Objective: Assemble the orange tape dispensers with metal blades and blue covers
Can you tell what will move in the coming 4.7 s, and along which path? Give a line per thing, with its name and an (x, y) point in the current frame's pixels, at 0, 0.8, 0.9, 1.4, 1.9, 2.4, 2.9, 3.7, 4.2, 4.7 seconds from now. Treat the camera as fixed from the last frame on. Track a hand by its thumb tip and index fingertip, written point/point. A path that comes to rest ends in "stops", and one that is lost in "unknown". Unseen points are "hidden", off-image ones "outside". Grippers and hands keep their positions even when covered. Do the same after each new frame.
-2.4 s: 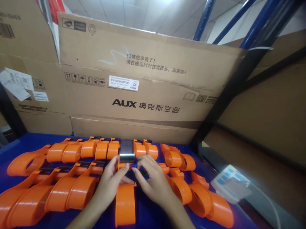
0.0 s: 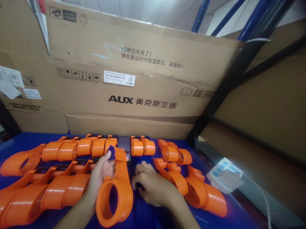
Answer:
orange tape dispenser: (116, 189) (114, 186) (118, 191) (124, 194) (124, 191) (137, 177) (138, 177) (125, 160) stops
small blue side cover: (111, 153) (107, 151) (112, 152) (123, 158) (121, 157) (122, 158) (123, 160) hidden hidden hidden
long blue cover: (142, 193) (144, 187) (142, 172) (142, 166) (145, 163) (141, 159) (140, 161) (133, 167) stops
left hand: (114, 151)/(124, 149) (110, 148)/(120, 147) (114, 149)/(127, 150) (123, 155)/(130, 154) (122, 153)/(132, 153) (123, 158)/(121, 151) (125, 160)/(122, 150) (123, 164)/(117, 146) (125, 162)/(117, 149) (123, 161)/(116, 149)
right hand: (142, 189)/(135, 191) (148, 164)/(146, 165) (149, 155)/(147, 155) (143, 152)/(141, 146) (147, 155)/(147, 144) (138, 162)/(135, 151) (137, 163)/(133, 153) (130, 175)/(131, 152) (129, 175)/(129, 152) (128, 176)/(130, 150)

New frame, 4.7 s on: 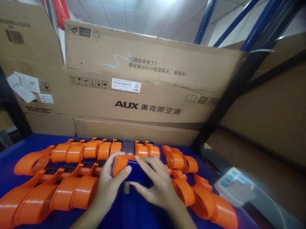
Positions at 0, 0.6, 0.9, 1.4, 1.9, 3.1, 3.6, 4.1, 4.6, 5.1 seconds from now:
orange tape dispenser: (129, 164) (136, 185) (130, 168) (171, 144) (168, 151) (165, 154) stops
orange tape dispenser: (183, 190) (183, 190) (183, 190) (183, 190) (183, 190) (186, 193) (186, 192) (145, 172) (123, 172) (115, 153)
long blue cover: (137, 172) (133, 163) (127, 155) (165, 129) hidden hidden hidden hidden hidden hidden
left hand: (129, 166)/(122, 153) (123, 162)/(123, 159) (116, 153)/(117, 159) (124, 161)/(130, 158) (128, 165)/(134, 164) (132, 167)/(135, 173) (136, 169)/(137, 175) (132, 167)/(133, 155) (120, 152)/(127, 162) (110, 138)/(122, 147)
right hand: (133, 181)/(136, 155) (148, 166)/(138, 160) (138, 192)/(141, 164) (175, 147)/(183, 142) (167, 147)/(173, 144) (179, 187)/(180, 182) (181, 187)/(180, 180) (143, 173)/(146, 166) (134, 173)/(133, 173) (123, 196)/(121, 177)

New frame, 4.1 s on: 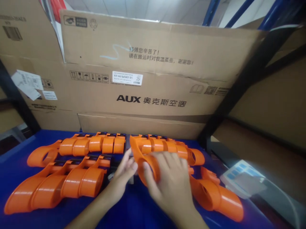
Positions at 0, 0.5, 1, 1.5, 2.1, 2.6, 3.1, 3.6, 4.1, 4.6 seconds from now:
orange tape dispenser: (146, 163) (125, 164) (117, 146) (118, 151) (118, 156) (129, 178) (127, 179) (125, 178) (126, 178) (129, 178)
serrated metal blade: hidden hidden hidden hidden (134, 173) (141, 167) (148, 161) (144, 151) (144, 151) (142, 149)
left hand: (135, 159)/(136, 148) (123, 146)/(131, 155) (113, 132)/(125, 141) (117, 135)/(125, 145) (118, 139)/(124, 149) (129, 159)/(129, 153) (129, 159)/(126, 154) (127, 154)/(127, 153) stops
right hand: (146, 164)/(149, 158) (137, 165)/(137, 165) (128, 186)/(125, 169) outside/(117, 200) (138, 178)/(131, 167) (133, 178)/(130, 174) (150, 154)/(145, 147) (147, 150)/(147, 148) stops

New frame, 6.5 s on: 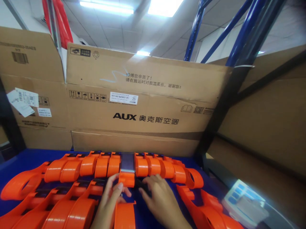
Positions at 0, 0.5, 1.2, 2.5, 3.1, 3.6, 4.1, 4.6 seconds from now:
orange tape dispenser: (125, 207) (128, 207) (130, 206) (123, 211) (124, 216) (123, 225) stops
serrated metal blade: (127, 172) (129, 174) (131, 178) (126, 174) (126, 176) stops
black roller: (141, 183) (139, 179) (132, 183) (125, 178) (126, 182) stops
small blue side cover: hidden hidden hidden (156, 183) (145, 187) (146, 180) (142, 182) (139, 186)
left hand: (121, 180)/(121, 173) (126, 185)/(125, 177) (129, 190)/(129, 182) (124, 185)/(122, 181) (127, 187)/(125, 181) stops
right hand: (144, 186)/(143, 185) (143, 186)/(139, 176) (141, 189)/(137, 172) (143, 196)/(147, 188) (142, 192)/(140, 181) (143, 179)/(139, 171) (141, 181)/(140, 184) (138, 185)/(141, 191)

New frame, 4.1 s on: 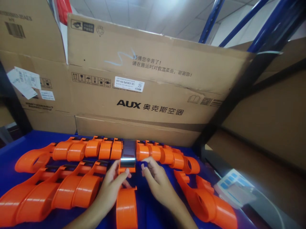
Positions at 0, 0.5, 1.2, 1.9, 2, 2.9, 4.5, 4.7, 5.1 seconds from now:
orange tape dispenser: (126, 198) (126, 198) (127, 198) (126, 209) (127, 210) (120, 197) (128, 203) (129, 201) (136, 192)
black roller: (128, 164) (127, 163) (128, 164) (133, 170) (135, 170) hidden hidden hidden hidden
small blue side cover: (144, 165) (142, 168) (138, 170) (142, 177) (142, 177) (117, 159) (119, 166) (122, 165) (124, 166)
long blue cover: hidden hidden hidden hidden hidden (141, 182) (137, 173) (135, 170) (139, 166)
left hand: (129, 167)/(129, 164) (130, 167)/(129, 165) (131, 166)/(129, 161) (134, 173)/(130, 157) (136, 179)/(133, 159) (120, 160)/(130, 164) (119, 163)/(126, 156) (123, 164)/(128, 159) (125, 166)/(125, 159)
right hand: (144, 164)/(142, 167) (140, 167)/(143, 172) (140, 171)/(142, 178) (145, 167)/(139, 157) (144, 168)/(137, 159) (140, 164)/(138, 166) (139, 166)/(135, 158) (137, 168)/(132, 161) (142, 166)/(138, 157)

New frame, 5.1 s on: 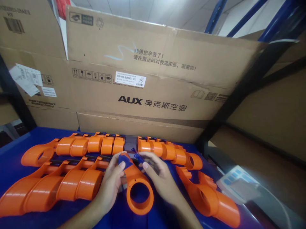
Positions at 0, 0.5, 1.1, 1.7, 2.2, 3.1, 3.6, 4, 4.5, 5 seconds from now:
orange tape dispenser: (137, 186) (141, 177) (141, 177) (130, 163) (129, 163) (134, 168) (148, 154) (204, 138) (200, 155) (196, 157)
black roller: hidden hidden hidden hidden hidden (113, 154) (127, 140) hidden hidden hidden
long blue cover: (141, 161) (140, 159) (141, 161) (137, 171) (136, 171) (127, 158) (138, 144) hidden hidden hidden
left hand: (126, 161)/(126, 154) (128, 160)/(125, 151) (125, 163)/(123, 150) (128, 167)/(122, 154) (127, 166)/(122, 156) (122, 157)/(122, 159) (116, 155)/(126, 160) (122, 161)/(129, 166) stops
right hand: (143, 162)/(139, 153) (144, 163)/(140, 154) (142, 168)/(139, 154) (137, 180)/(137, 159) (137, 181)/(136, 160) (143, 184)/(146, 158) (162, 160)/(158, 149) (207, 136)/(211, 140) (205, 149)/(212, 154) (189, 157)/(188, 143)

